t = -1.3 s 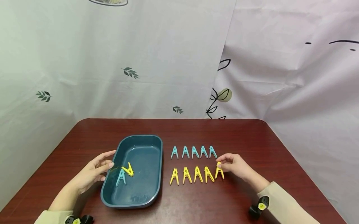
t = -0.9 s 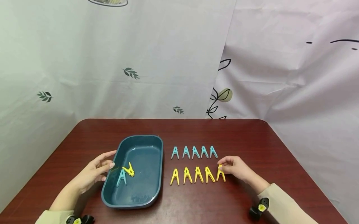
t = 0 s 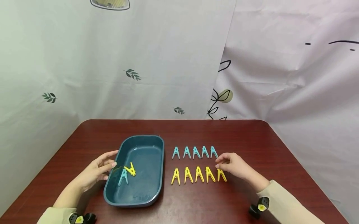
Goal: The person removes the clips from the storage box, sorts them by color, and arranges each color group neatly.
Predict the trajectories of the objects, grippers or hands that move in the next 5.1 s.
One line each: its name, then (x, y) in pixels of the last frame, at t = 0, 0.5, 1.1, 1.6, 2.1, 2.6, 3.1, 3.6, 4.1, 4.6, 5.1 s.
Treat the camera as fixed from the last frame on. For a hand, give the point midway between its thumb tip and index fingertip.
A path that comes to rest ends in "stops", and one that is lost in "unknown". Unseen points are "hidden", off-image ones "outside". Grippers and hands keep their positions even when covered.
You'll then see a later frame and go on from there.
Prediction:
yellow clothespin: (131, 170) (131, 170) (131, 170) (131, 170) (131, 170) (130, 169) (132, 171) (132, 171) (135, 169) (139, 166) (148, 161)
right hand: (214, 167) (191, 159) (158, 156) (135, 160) (125, 165) (124, 173) (128, 175) (128, 171) (130, 171) (133, 169) (144, 159)

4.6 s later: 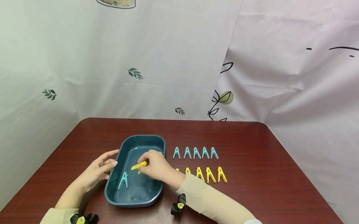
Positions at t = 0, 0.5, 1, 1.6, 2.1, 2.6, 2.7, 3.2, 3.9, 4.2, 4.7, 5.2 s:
yellow clothespin: (140, 166) (150, 161) (174, 150) (196, 150) (208, 154) (221, 158) (223, 160) (231, 165) (233, 173) stops
right hand: (134, 169) (146, 159) (171, 147) (193, 147) (205, 151) (217, 155) (220, 156) (228, 162) (230, 171) (230, 169) (220, 162) (197, 157)

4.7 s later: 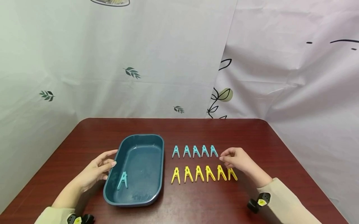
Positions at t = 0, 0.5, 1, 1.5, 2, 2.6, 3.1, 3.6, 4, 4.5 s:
light blue clothespin: (123, 180) (123, 180) (123, 180) (123, 180) (123, 180) (123, 180) (122, 183) (121, 191) stops
right hand: (219, 161) (196, 156) (165, 160) (142, 163) (125, 166) (115, 173) (115, 177) (114, 191) stops

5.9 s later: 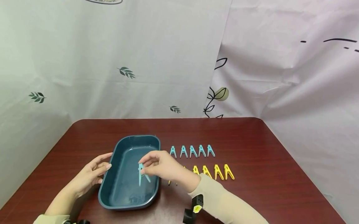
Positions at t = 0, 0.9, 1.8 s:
light blue clothespin: (142, 173) (182, 151) (211, 142)
right hand: (136, 170) (178, 147) (208, 137)

